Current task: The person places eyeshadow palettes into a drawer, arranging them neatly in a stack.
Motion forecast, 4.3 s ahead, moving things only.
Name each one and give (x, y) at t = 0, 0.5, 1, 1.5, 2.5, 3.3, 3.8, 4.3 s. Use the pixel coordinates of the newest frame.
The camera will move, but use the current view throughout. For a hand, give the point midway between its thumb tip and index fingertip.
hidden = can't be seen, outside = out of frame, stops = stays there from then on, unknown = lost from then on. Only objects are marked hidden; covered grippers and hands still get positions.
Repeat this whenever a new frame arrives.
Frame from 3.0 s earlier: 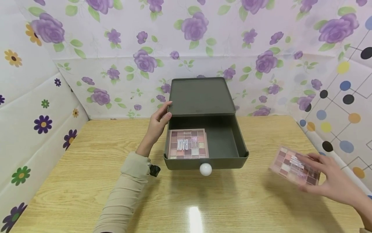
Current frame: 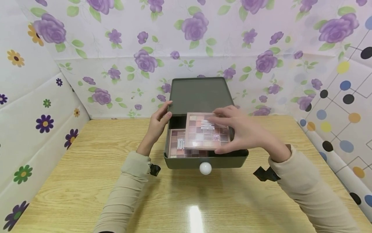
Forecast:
pink eyeshadow palette with small white text: (208, 131) (193, 138) (188, 141) (188, 138) stops
dark green drawer with white knob: (206, 147) (206, 147) (206, 147) (206, 147) (206, 146) (205, 143) (205, 136) (202, 124)
right hand: (208, 135) (196, 140) (191, 143) (194, 139) (204, 167) (201, 164) (201, 155) (198, 140)

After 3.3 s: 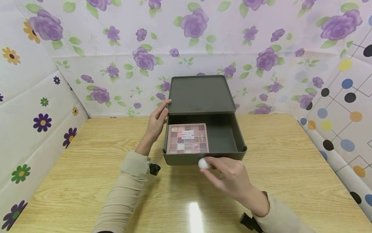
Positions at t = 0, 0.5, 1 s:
dark green drawer with white knob: (205, 143) (204, 135) (202, 123)
right hand: (201, 164) (200, 155) (197, 140)

